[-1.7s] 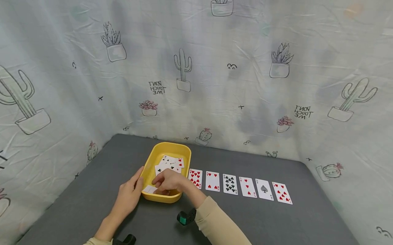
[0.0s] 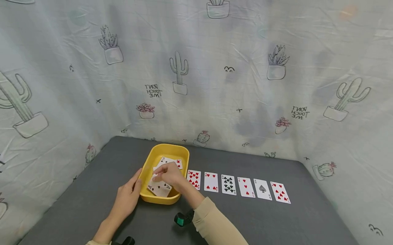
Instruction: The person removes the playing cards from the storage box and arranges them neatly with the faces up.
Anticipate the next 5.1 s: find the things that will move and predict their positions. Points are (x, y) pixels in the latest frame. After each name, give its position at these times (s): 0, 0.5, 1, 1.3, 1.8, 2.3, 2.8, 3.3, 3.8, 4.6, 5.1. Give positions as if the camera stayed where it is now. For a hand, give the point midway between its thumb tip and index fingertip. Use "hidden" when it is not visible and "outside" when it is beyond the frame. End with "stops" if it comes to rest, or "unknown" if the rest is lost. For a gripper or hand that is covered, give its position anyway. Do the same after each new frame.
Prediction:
ace of clubs playing card: (160, 186) (168, 169) (197, 183) (193, 202) (191, 205) stops
two of clubs playing card: (158, 169) (158, 169) (158, 169) (158, 169) (158, 169) (158, 169) (158, 169) (158, 169) (158, 169) (165, 169) (169, 173)
right hand: (150, 178) (171, 160) (201, 177) (197, 194) (197, 199) (197, 200) (196, 201) (198, 191) (166, 169) (168, 162) (174, 164)

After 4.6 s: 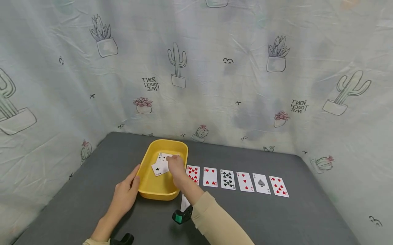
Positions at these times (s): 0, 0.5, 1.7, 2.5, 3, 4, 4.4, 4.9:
two of clubs playing card: (163, 167) (164, 175) (150, 175) (151, 182) (151, 179) (160, 168) (188, 169) (215, 195)
right hand: (166, 158) (173, 161) (158, 166) (150, 179) (152, 174) (159, 159) (190, 162) (219, 188)

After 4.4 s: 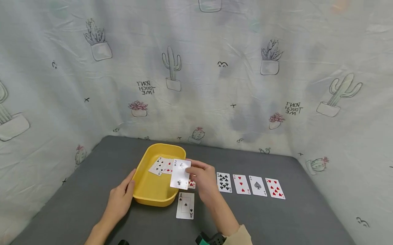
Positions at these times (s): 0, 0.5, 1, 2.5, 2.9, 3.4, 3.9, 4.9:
two of clubs playing card: (181, 174) (210, 197) (208, 204) (210, 202) (210, 203) (200, 196) stops
three of clubs playing card: (161, 166) (161, 166) (161, 166) (161, 166) (161, 166) (161, 166) (161, 166) (151, 165)
right hand: (183, 167) (213, 192) (210, 199) (212, 199) (213, 200) (211, 192) (161, 167) (159, 161)

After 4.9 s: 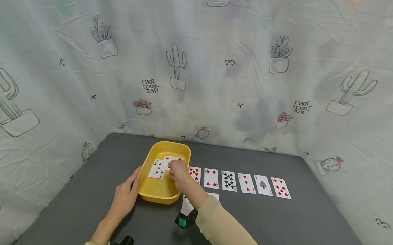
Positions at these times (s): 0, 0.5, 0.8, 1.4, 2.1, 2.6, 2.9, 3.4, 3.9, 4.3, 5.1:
three of clubs playing card: (158, 169) (157, 169) (156, 169) (157, 170) (155, 165) (195, 172) (232, 196) (236, 208) (234, 208) (232, 210) (232, 210)
right hand: (166, 164) (165, 163) (163, 165) (160, 170) (159, 166) (199, 172) (236, 195) (241, 208) (240, 208) stops

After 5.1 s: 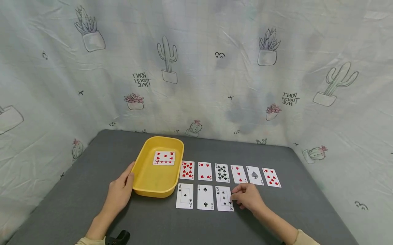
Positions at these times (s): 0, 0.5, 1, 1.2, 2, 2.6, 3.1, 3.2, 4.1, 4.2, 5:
five of hearts playing card: (165, 157) (165, 157) (165, 157) (165, 157) (151, 168) (152, 167) (150, 168) (150, 168) (142, 181) (142, 183) (152, 171)
ten of diamonds playing card: (163, 163) (163, 163) (163, 163) (163, 163) (139, 179) (145, 184) stops
right hand: (230, 197) (181, 169) (158, 156) (153, 157) (138, 176) (159, 159) (160, 158) (159, 159) (147, 174) (144, 176) (152, 165)

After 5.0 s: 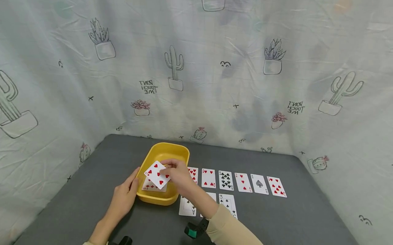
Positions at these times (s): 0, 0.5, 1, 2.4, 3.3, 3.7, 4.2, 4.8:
five of hearts playing card: (158, 174) (200, 183) (227, 201) (244, 211) (238, 212) stops
ten of diamonds playing card: (153, 186) (153, 186) (153, 186) (153, 186) (153, 186) (153, 186) (153, 186) (144, 184)
right hand: (157, 169) (200, 180) (232, 198) (251, 209) (220, 191) (172, 172) (156, 173) (156, 174)

